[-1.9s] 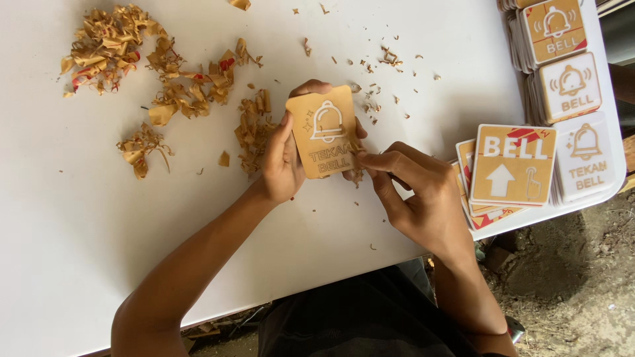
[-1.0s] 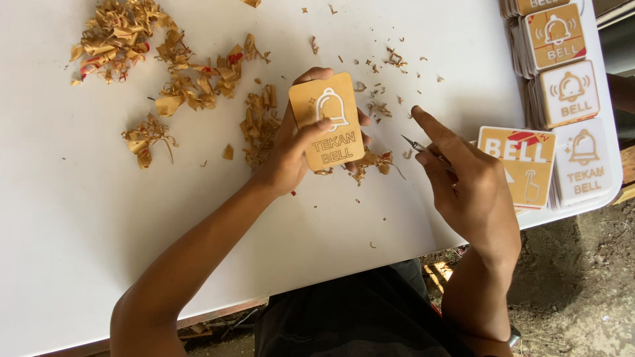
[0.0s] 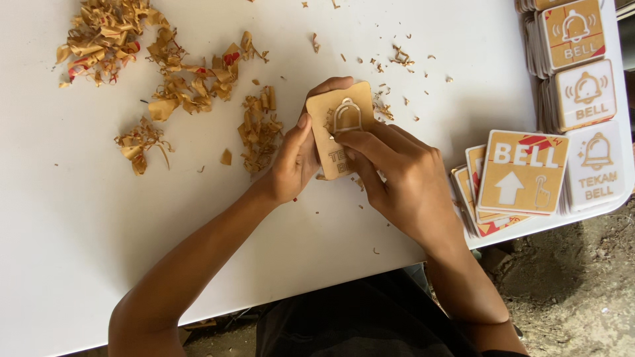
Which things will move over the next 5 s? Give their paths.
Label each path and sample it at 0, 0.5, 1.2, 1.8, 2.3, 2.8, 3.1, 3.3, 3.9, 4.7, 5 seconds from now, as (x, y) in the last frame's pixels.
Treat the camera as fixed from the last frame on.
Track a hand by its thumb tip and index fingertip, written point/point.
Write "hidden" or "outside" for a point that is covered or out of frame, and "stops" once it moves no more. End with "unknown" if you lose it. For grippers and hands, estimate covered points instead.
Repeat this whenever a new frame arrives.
left hand: (308, 114)/(353, 83) (313, 112)/(354, 84) (306, 110)/(340, 82) (309, 116)/(343, 89) (309, 116)/(340, 85) (304, 118)/(336, 88) (309, 121)/(340, 92) (307, 122)/(342, 95) (308, 124)/(342, 95) (315, 125)/(348, 86) (339, 146)/(352, 86)
right hand: (356, 150)/(342, 138) (353, 148)/(342, 137) (353, 147)/(333, 136) (356, 148)/(340, 148) (352, 147)/(337, 143) (347, 148)/(335, 145) (350, 146)/(338, 143) (350, 146)/(335, 148) (349, 144)/(338, 152) (436, 144)/(449, 78) (366, 137)/(350, 125)

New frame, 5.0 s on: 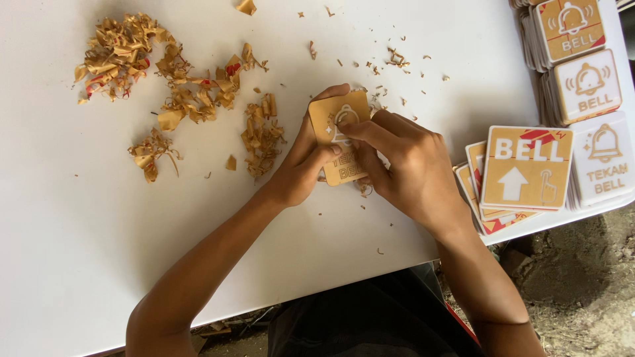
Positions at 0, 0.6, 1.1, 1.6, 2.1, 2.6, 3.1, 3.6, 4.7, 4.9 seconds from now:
tan TEKAN BELL sign: (342, 137) (346, 137) (347, 133) (355, 79) (355, 74) (358, 81) (354, 89) (350, 88) (350, 80) (347, 79)
metal craft knife: hidden hidden hidden (409, 47) (407, 54) (415, 60) (407, 74) (396, 79) hidden hidden
left hand: (337, 148)/(346, 89) (337, 145)/(354, 92) (340, 149)/(352, 89) (322, 49)/(366, 21) (324, 43)/(363, 17) (327, 47)/(366, 26) (319, 61)/(361, 35) (315, 63)/(354, 35) (308, 61)/(351, 38) (306, 67)/(349, 44)
right hand: (362, 138)/(346, 127) (357, 136)/(341, 127) (361, 136)/(348, 124) (386, 59)/(352, 40) (383, 66)/(355, 47) (379, 76)/(356, 60) (369, 82)/(353, 81) (360, 82)/(347, 79) (365, 81)/(346, 75) (359, 83)/(342, 77)

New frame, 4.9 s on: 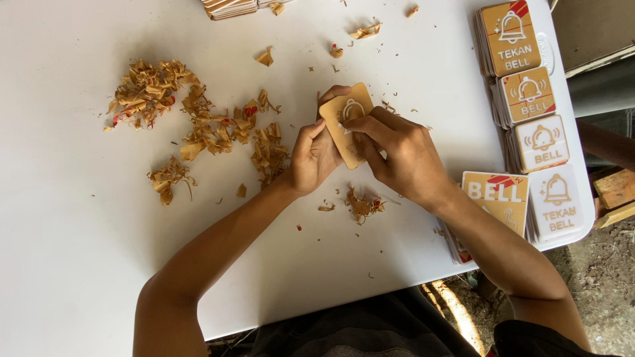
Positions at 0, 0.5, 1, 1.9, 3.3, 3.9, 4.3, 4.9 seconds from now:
left hand: (315, 114)/(352, 96) (317, 116)/(350, 95) (317, 119)/(350, 91) (320, 116)/(355, 90) (316, 120)/(351, 93) (322, 131)/(337, 95) (317, 129)/(347, 104) (321, 123)/(344, 88)

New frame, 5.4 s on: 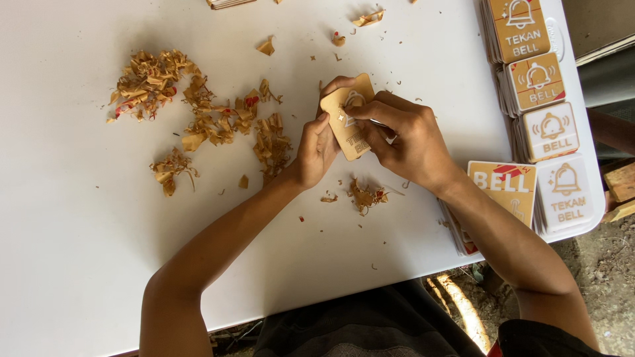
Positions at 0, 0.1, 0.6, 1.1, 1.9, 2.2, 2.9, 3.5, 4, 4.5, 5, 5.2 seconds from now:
metal craft knife: (380, 124) (380, 125) (378, 126) (386, 128) (398, 105) (399, 109) (374, 168) (367, 169) stops
left hand: (325, 113)/(348, 78) (325, 113)/(350, 78) (327, 113)/(349, 80) (322, 108)/(351, 83) (353, 147)/(352, 92) (367, 147)/(351, 86) (307, 104)/(347, 83) (309, 107)/(339, 89) (301, 106)/(330, 86) (302, 108)/(328, 88) (301, 109)/(329, 92) (302, 108)/(332, 91)
right hand: (361, 119)/(348, 116) (363, 120)/(350, 118) (361, 119)/(347, 116) (367, 129)/(344, 122) (405, 114)/(372, 85) (398, 114)/(374, 91) (368, 164)/(351, 157) (366, 163)/(350, 154) (363, 163)/(347, 152) (359, 161)/(343, 141) (363, 166)/(347, 152) (364, 162)/(349, 155)

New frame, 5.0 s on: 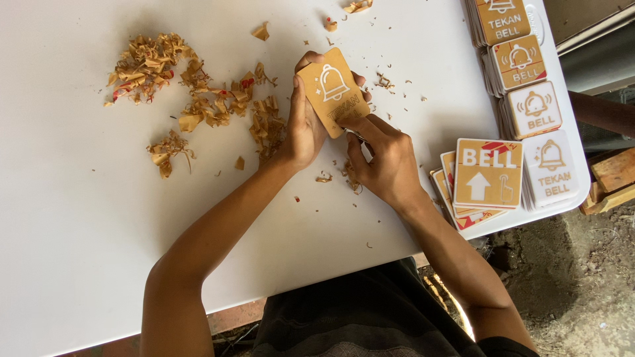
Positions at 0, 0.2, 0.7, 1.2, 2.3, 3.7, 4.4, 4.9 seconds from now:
left hand: (295, 79)/(322, 64) (296, 77)/(325, 64) (300, 78)/(327, 63) (299, 78)/(326, 63) (303, 77)/(329, 66) (303, 79)/(330, 66) (310, 80)/(341, 71) (311, 79)/(342, 69)

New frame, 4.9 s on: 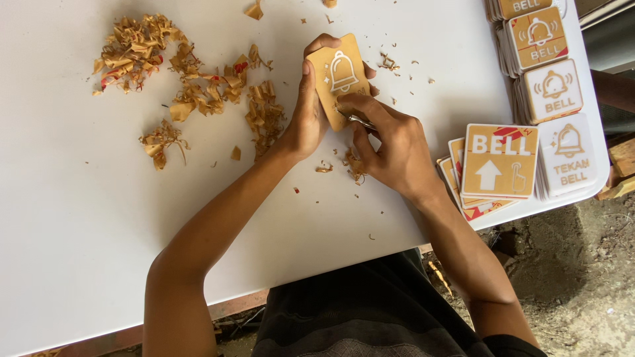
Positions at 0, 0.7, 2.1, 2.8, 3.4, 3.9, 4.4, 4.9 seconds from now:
left hand: (305, 63)/(340, 50) (309, 71)/(346, 59) (293, 57)/(331, 43) (293, 56)/(328, 47) (294, 59)/(330, 52) (303, 62)/(342, 53) stops

